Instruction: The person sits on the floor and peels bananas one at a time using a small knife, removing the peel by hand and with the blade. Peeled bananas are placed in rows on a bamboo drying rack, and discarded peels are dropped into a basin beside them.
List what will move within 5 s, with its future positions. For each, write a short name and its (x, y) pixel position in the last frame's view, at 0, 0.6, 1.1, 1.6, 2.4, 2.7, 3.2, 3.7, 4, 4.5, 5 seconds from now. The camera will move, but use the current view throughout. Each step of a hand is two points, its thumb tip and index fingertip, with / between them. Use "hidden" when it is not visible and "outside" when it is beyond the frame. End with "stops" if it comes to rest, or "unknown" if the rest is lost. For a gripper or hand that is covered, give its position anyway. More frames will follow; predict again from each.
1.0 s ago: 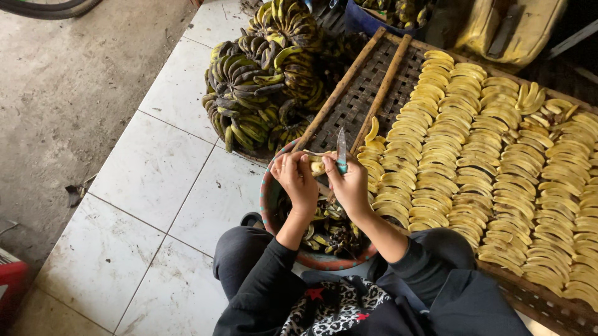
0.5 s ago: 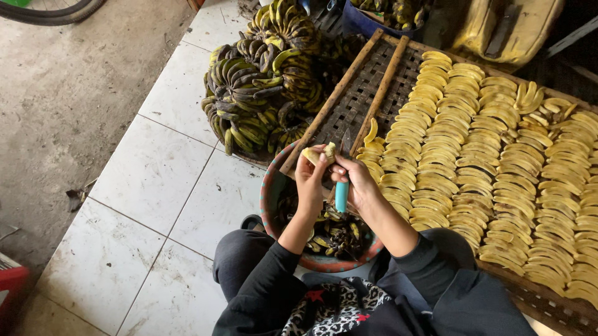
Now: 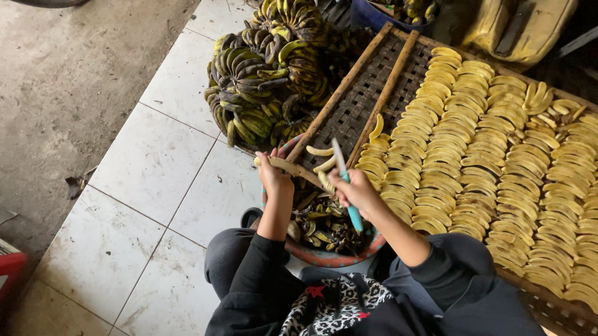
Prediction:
small knife with turquoise handle: (346, 181) (330, 188) (330, 189) hidden hidden (404, 163) (394, 145) (413, 131) (405, 138) (405, 137) (398, 123)
peeled banana: (283, 165) (306, 159) (310, 162) (316, 168) (338, 179) (351, 160) (352, 156) (334, 169) (336, 174) stops
pale lengthwise banana slice: hidden hidden hidden hidden hidden (370, 130) (380, 148) (405, 113) (393, 121) (388, 124) (385, 118)
left hand: (260, 153)/(267, 151) (284, 145)/(292, 135) (288, 145)/(298, 138) (295, 151)/(304, 144) (324, 156)/(336, 151) (336, 144)/(352, 136) (366, 154)/(369, 142) (337, 141)/(340, 136) (341, 146)/(345, 141) (341, 147)/(344, 144) (336, 147)/(338, 145)
right hand: (332, 181)/(330, 184) (332, 192)/(327, 171) (334, 193)/(328, 170) (334, 188)/(328, 165) (344, 169)/(343, 155) (368, 140)/(373, 126) (373, 129)/(378, 142) (395, 108)/(405, 111) (389, 119)/(391, 118) (389, 127)/(391, 124) (378, 120)/(394, 123)

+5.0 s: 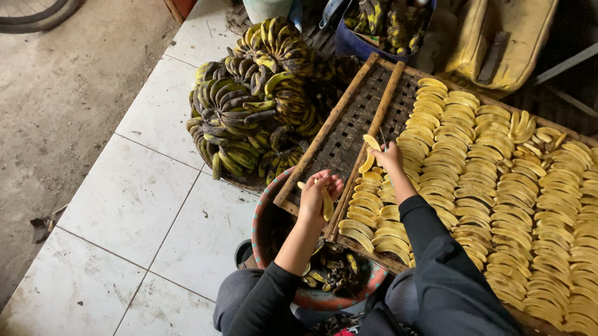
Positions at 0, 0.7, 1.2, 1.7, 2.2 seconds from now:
small knife with turquoise handle: (385, 147) (383, 159) (388, 165) (383, 160) (390, 165)
pale lengthwise banana slice: (372, 143) (378, 143) (377, 165) (375, 161) (381, 154)
curved yellow banana slice: (368, 161) (367, 164) (374, 215) stops
right hand: (365, 145)/(381, 147) (359, 149)/(371, 149) (368, 178)/(383, 169) (366, 171)/(377, 154) (373, 149)/(374, 156)

